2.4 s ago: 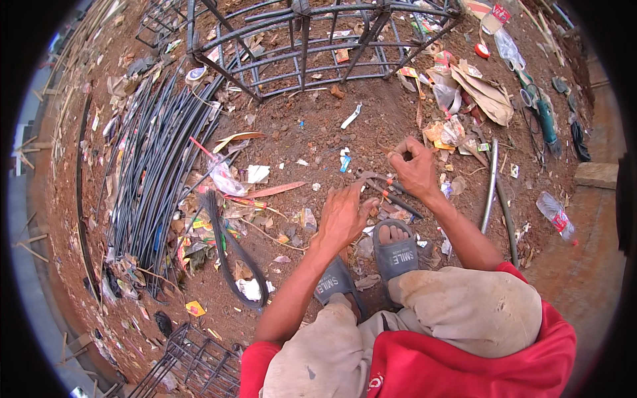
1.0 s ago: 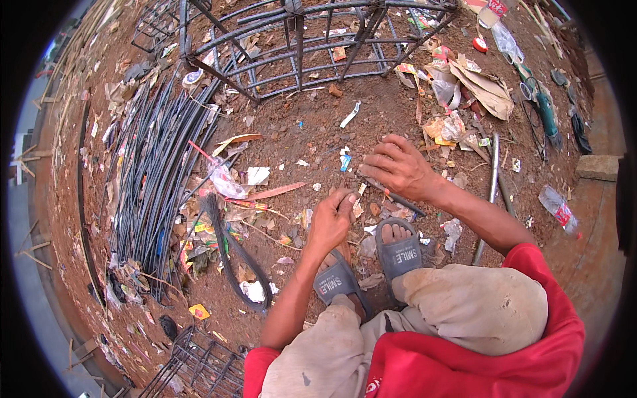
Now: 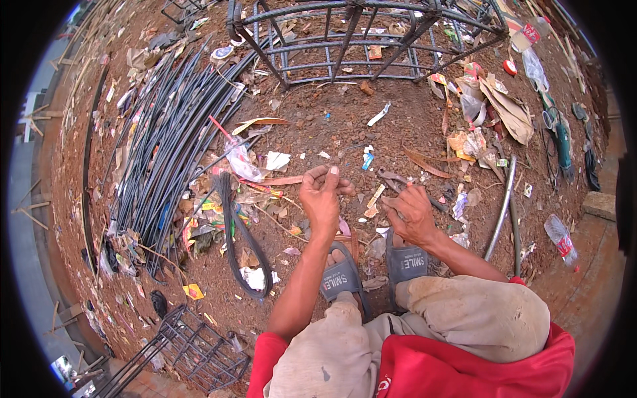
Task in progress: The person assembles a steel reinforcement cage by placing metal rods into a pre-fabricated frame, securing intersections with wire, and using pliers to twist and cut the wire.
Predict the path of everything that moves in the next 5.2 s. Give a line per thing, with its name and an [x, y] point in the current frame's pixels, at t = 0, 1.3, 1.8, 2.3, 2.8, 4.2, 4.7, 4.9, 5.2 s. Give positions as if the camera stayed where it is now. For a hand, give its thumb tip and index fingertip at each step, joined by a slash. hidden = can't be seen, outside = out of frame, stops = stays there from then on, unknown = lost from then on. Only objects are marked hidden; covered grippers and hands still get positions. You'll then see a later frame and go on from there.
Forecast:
short piece of thin tie wire: [383, 206] [372, 236] [357, 241] [349, 235] [367, 244] hidden hidden hidden hidden
left hand: [335, 168]/[329, 169] [315, 157]/[324, 166] [301, 147]/[312, 153] [283, 147]/[293, 150] [282, 157]/[289, 155] [294, 154]/[302, 151] [195, 175]/[189, 169] [195, 179]/[190, 173] [200, 179]/[196, 176]
right hand: [388, 207]/[387, 203] [378, 232]/[376, 230] [366, 242]/[367, 244] [357, 227]/[359, 229] [373, 240]/[375, 246] [395, 227]/[394, 234] [415, 223]/[413, 228] [413, 227]/[412, 232] [410, 230]/[409, 235]

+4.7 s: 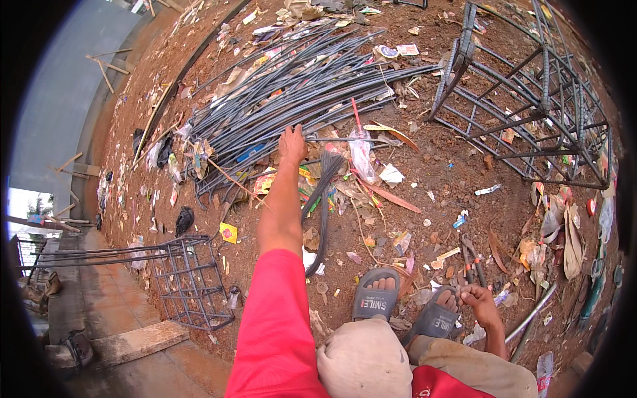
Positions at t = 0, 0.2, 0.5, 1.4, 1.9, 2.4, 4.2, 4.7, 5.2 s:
steel rebar cage with long upright bars: [525, 107] [525, 107] [525, 107] [525, 107] [506, 111] [500, 194] [512, 172] stops
long steel rod with bent end: [314, 139] [308, 140] [309, 140] [206, 44] [229, 21] outside hidden hidden [566, 84]

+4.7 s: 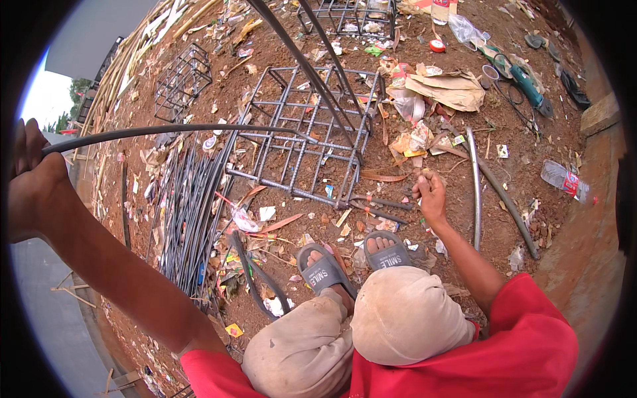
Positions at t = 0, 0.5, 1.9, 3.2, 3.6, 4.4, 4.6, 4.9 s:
long steel rod with bent end: hidden [217, 83] [303, 70] [287, 63] [281, 53] [290, 56] [282, 74] [273, 77]
right hand: [421, 177]/[419, 175] [427, 192]/[427, 189] [426, 203]/[425, 202] [419, 204]/[417, 202] [417, 207]/[416, 206] stops

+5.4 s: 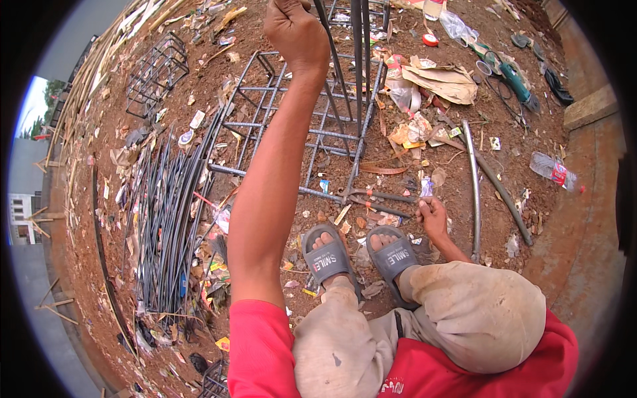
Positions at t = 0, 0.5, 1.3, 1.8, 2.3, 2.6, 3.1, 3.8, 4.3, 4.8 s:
long steel rod with bent end: [304, 30] [318, 35] [307, 29] [309, 27] outside outside outside outside [423, 9] [428, 6]
short piece of thin tie wire: hidden hidden [365, 132] [346, 173] [426, 123] [432, 129] [471, 151] [465, 154] [458, 140] [423, 102]
left hand: outside/[303, 11] [302, 20]/[328, 44] [296, 18]/[325, 42] [296, 14]/[322, 40] outside/[420, 16] outside outside/[430, 2] outside/[396, 1] outside/[423, 17] outside/[434, 20]
right hand: [421, 202]/[420, 201] [423, 203]/[421, 203] [374, 131]/[378, 122] [348, 170]/[351, 182] [427, 130]/[428, 136] [430, 134]/[431, 141] [483, 147]/[479, 156] [476, 148]/[469, 155] [467, 137]/[461, 145] [432, 103]/[425, 103]

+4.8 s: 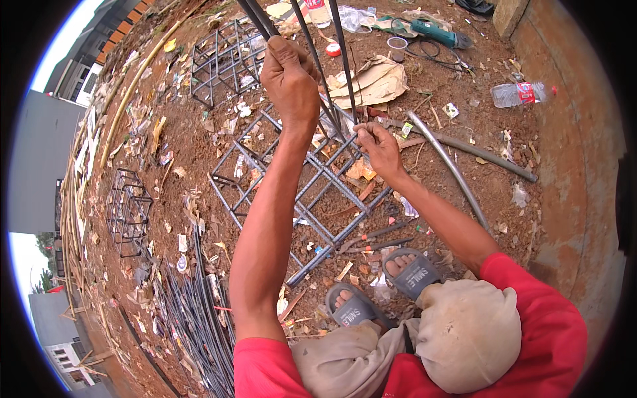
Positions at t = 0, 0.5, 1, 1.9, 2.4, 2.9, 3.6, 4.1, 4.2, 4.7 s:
long steel rod with bent end: [282, 52] [302, 47] [288, 57] [297, 62] [298, 72] [297, 69] [298, 62] [313, 57] [314, 56] [326, 56]
short piece of thin tie wire: [353, 133] [340, 131] [333, 124] [341, 130] [371, 162] [370, 161] [347, 145] stops
left hand: [274, 39]/[300, 59] [288, 31]/[314, 53] [290, 65]/[300, 60] [342, 140]/[340, 138] [343, 141]/[339, 142] [342, 139]/[340, 140] [334, 151]/[340, 132] [335, 148]/[343, 126] [335, 148]/[343, 128] [338, 148]/[340, 131]
right hand: [362, 130]/[356, 131] [345, 130]/[343, 122] [337, 127]/[335, 121] [343, 124]/[341, 121] [397, 181]/[396, 168] [408, 175]/[397, 165] [353, 147]/[354, 146] [350, 144]/[344, 138] [350, 146]/[342, 140] [348, 144]/[338, 141]

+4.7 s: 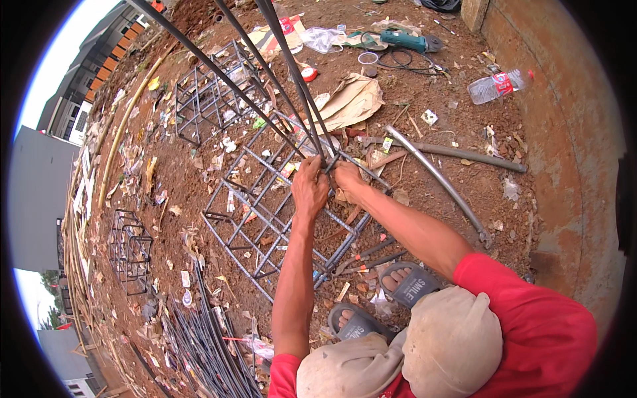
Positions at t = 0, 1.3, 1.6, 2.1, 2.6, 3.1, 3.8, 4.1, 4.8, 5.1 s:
long steel rod with bent end: [297, 85] [299, 78] [302, 75] [291, 55] [275, 39] [279, 76] [259, 79] [212, 92] [218, 97] [224, 102]
short piece of thin tie wire: [327, 169] [314, 167] [317, 169] [324, 169] [329, 165] [329, 173] stops
left hand: [320, 174]/[320, 157] [308, 180]/[318, 160] [316, 175]/[319, 160] [318, 173]/[319, 160] [324, 154]/[324, 148] [282, 67]/[292, 77] outside/[264, 20] [139, 56]/[177, 57] [151, 53]/[189, 65] [159, 59]/[181, 69]
right hand: [330, 168]/[321, 166] [313, 171]/[326, 184] [314, 172]/[327, 180] [330, 174]/[335, 177] [332, 176]/[336, 178] [333, 176]/[334, 179] [332, 176]/[335, 183] [331, 175]/[332, 177] [331, 173]/[335, 176] [335, 175]/[337, 179]

